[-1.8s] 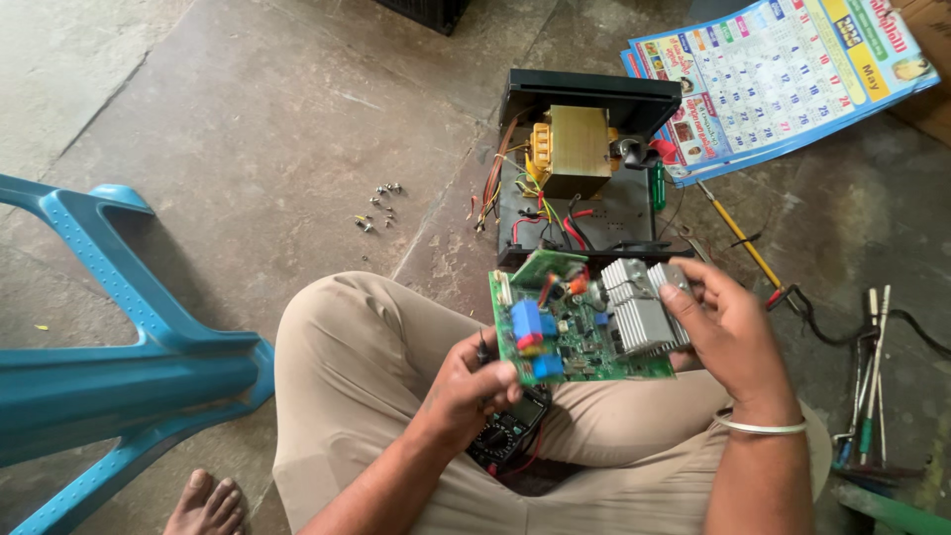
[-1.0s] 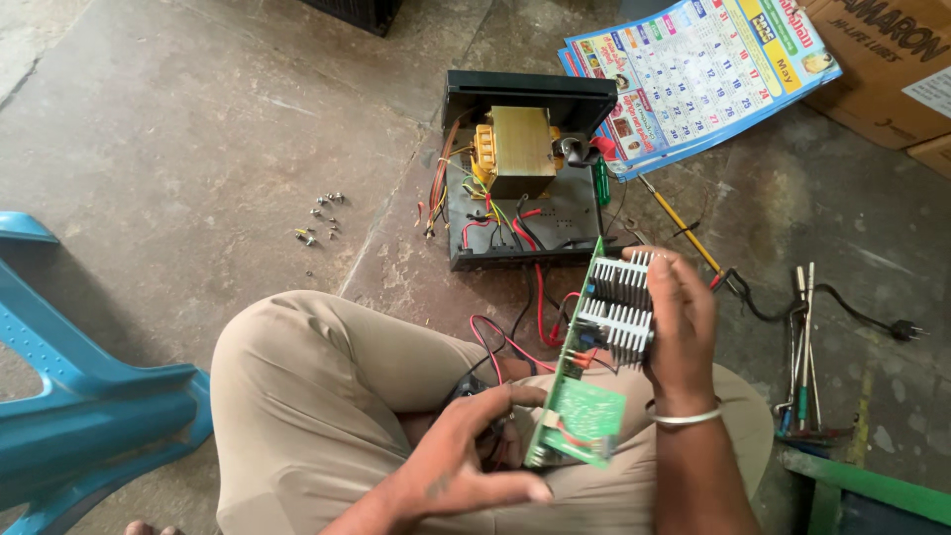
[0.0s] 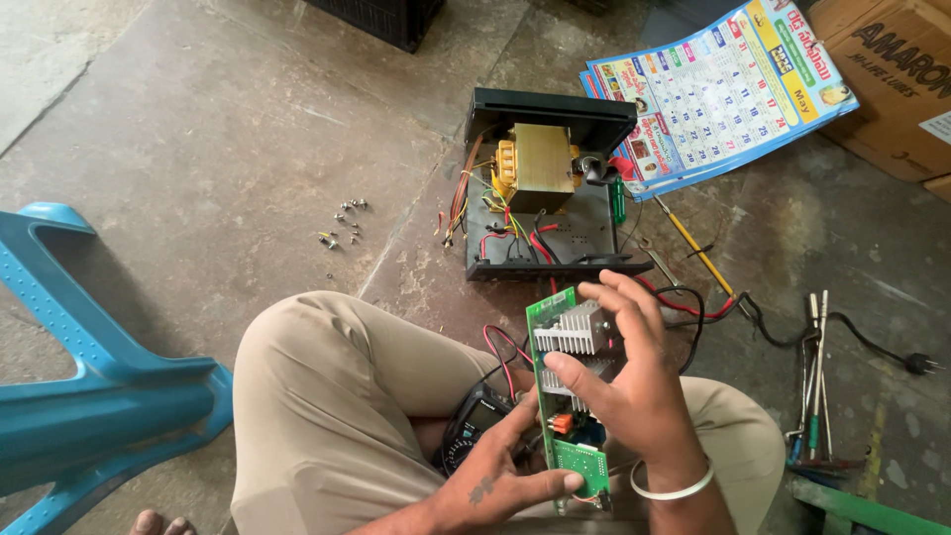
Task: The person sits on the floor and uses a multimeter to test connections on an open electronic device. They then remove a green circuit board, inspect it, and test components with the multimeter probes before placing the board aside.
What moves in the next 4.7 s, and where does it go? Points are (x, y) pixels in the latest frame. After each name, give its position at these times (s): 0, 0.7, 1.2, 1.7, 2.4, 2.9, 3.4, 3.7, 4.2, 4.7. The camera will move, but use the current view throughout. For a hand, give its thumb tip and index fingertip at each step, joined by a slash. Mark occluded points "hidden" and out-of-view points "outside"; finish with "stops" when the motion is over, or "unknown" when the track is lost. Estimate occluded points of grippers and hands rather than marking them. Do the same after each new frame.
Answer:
green circuit board with heatsinks: (571, 389) (570, 215) (558, 215) (569, 213) stops
red multimeter probe: hidden hidden hidden hidden (583, 311) (632, 232) (624, 230) (621, 231) (619, 234) (616, 236)
black multimeter probe: hidden hidden hidden (487, 373) (462, 285) (564, 267) (565, 261) (564, 261) hidden hidden
left hand: (577, 484)/(568, 384) (560, 446)/(553, 398) (546, 457)/(550, 410) (480, 392)/(491, 364) (496, 274)/(502, 262) (550, 261)/(555, 243) (558, 259)/(571, 241) (556, 259)/(570, 244) stops
right hand: (552, 360)/(587, 291) (542, 207)/(532, 155) (518, 217)/(499, 180) (540, 269)/(532, 246) (590, 314)/(579, 304) (666, 238)/(663, 225) (633, 232)/(639, 220) (623, 231)/(630, 223) stops

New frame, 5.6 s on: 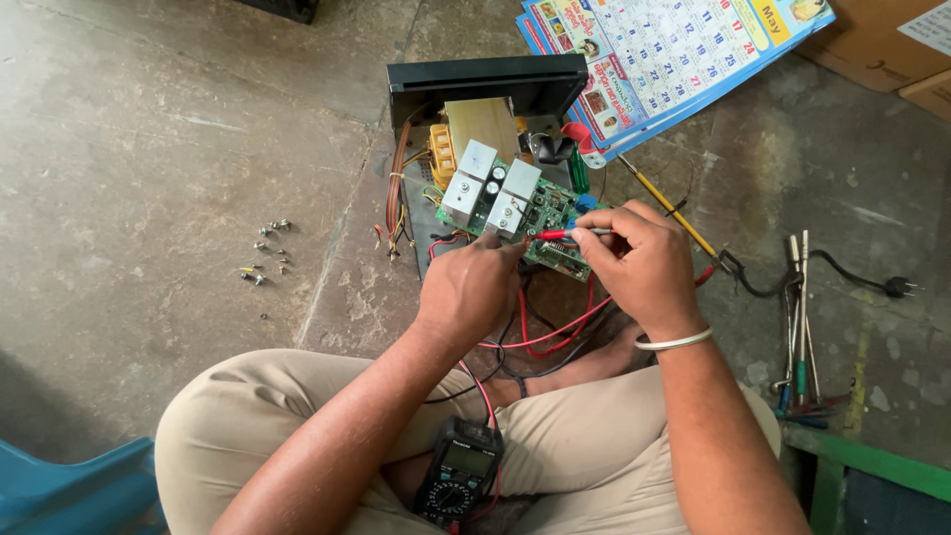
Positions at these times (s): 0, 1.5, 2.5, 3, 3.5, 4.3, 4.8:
red multimeter probe: (572, 233) (570, 233) (567, 234) (566, 234) (574, 227) (476, 359) (476, 359)
left hand: (509, 272)/(523, 245) (509, 268)/(520, 249) (511, 262)/(520, 251) (516, 255)/(514, 262) (504, 277)/(517, 263) (442, 350)/(456, 299) (492, 304)/(433, 226)
right hand: (578, 232)/(585, 222) (576, 233)/(580, 222) (568, 234)/(577, 223) (565, 234)/(570, 226) (580, 229)/(585, 218) (551, 248)/(563, 225) (590, 265)/(588, 250)

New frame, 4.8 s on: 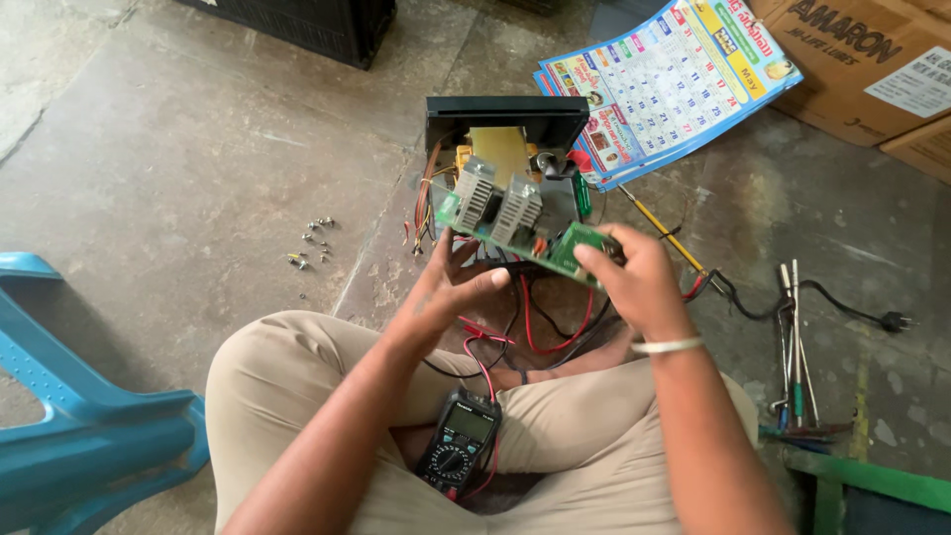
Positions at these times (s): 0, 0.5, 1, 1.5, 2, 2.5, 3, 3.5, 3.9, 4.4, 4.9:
green circuit board with heatsinks: (523, 223) (468, 339) (476, 338) (471, 335) (463, 321) (448, 306) (423, 287) (425, 287) (420, 290) (426, 283) (431, 286)
left hand: (497, 277)/(453, 223) (416, 320)/(483, 290) (421, 312)/(499, 301) (423, 321)/(498, 300) (471, 392)/(420, 279) (419, 353)/(428, 269) (396, 305)/(436, 278) (398, 308)/(419, 273) (391, 303)/(429, 278) (400, 303)/(437, 276) (408, 306)/(423, 272)
right hand: (579, 251)/(578, 242) (529, 457)/(531, 366) (519, 419)/(531, 365) (532, 401)/(543, 352) (503, 378)/(518, 348) (469, 373)/(471, 347) (444, 340)/(452, 328) (444, 347)/(455, 327) (443, 340)/(453, 319) (452, 334)/(456, 324) (454, 352)/(462, 334)

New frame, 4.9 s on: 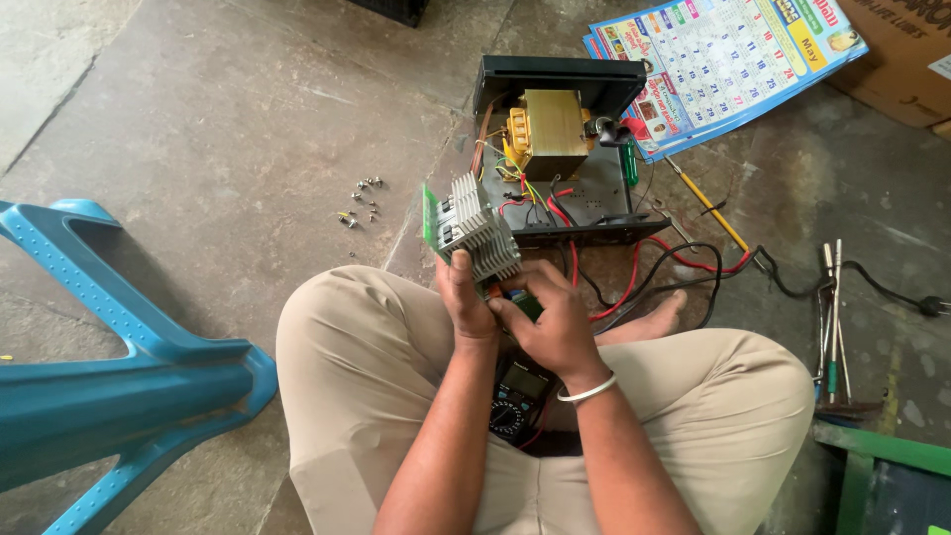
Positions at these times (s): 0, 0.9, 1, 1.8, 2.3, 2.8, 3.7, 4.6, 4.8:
green circuit board with heatsinks: (475, 241) (493, 240) (495, 241) (490, 240) stops
left hand: (455, 257)/(467, 228) (476, 265)/(480, 225) (481, 264)/(480, 222) (477, 264)/(476, 219) (481, 261)/(481, 223) (486, 261)/(458, 203) stops

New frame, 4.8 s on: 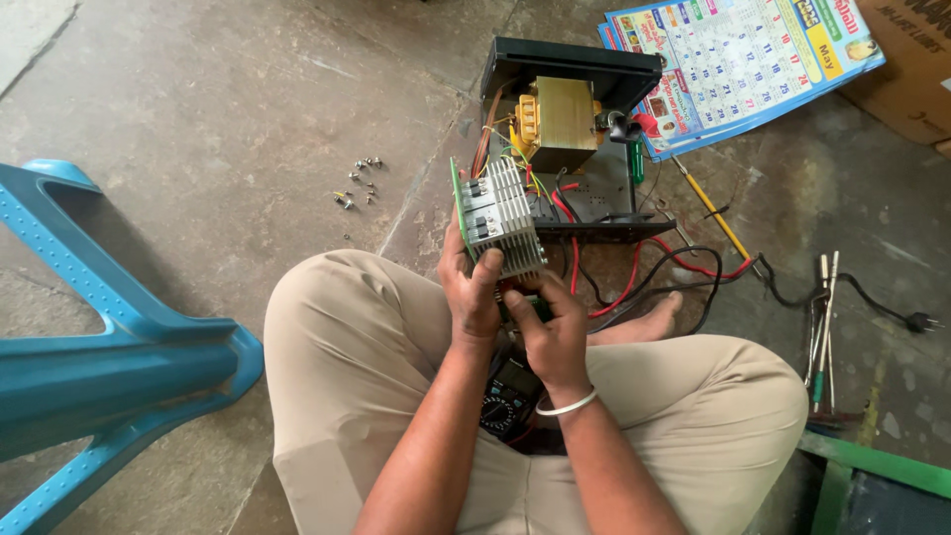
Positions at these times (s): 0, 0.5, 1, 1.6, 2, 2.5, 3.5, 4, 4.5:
green circuit board with heatsinks: (498, 227) (502, 232) (504, 230) (506, 234) (505, 234) (512, 236) (523, 239) stops
left hand: (492, 257)/(473, 196) (497, 259)/(482, 203) (496, 259)/(482, 201) (499, 264)/(481, 200) (493, 266)/(483, 202) (503, 273)/(483, 198) (507, 278)/(495, 194) stops
right hand: (509, 294)/(509, 281) (516, 300)/(513, 275) (518, 296)/(516, 284) (511, 311)/(513, 290) (511, 303)/(516, 293) (516, 297)/(516, 283) (511, 312)/(518, 295) (518, 310)/(522, 291) (521, 309)/(523, 298)

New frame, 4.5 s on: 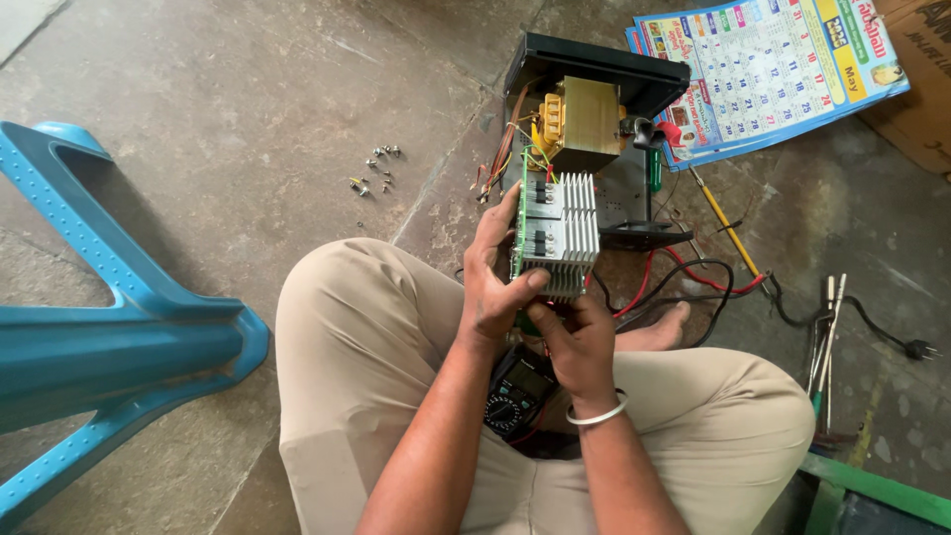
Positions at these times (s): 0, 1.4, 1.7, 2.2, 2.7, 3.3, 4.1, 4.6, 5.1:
green circuit board with heatsinks: (553, 238) (544, 233) (544, 234) (538, 232) (536, 232) (528, 233) (505, 229) stops
left hand: (541, 276)/(519, 183) (541, 275)/(496, 178) (541, 283)/(490, 181) (536, 286)/(482, 180) (532, 287)/(478, 180) (531, 281)/(474, 184) (517, 269)/(451, 186) (508, 268)/(460, 189) (490, 269)/(502, 221)
right hand: (535, 308)/(537, 297) (537, 307)/(542, 289) (538, 306)/(541, 292) (538, 310)/(542, 293) (541, 306)/(545, 304) (533, 305)/(535, 304) (519, 318)/(516, 294) (512, 324)/(518, 296) (519, 312)/(532, 299)

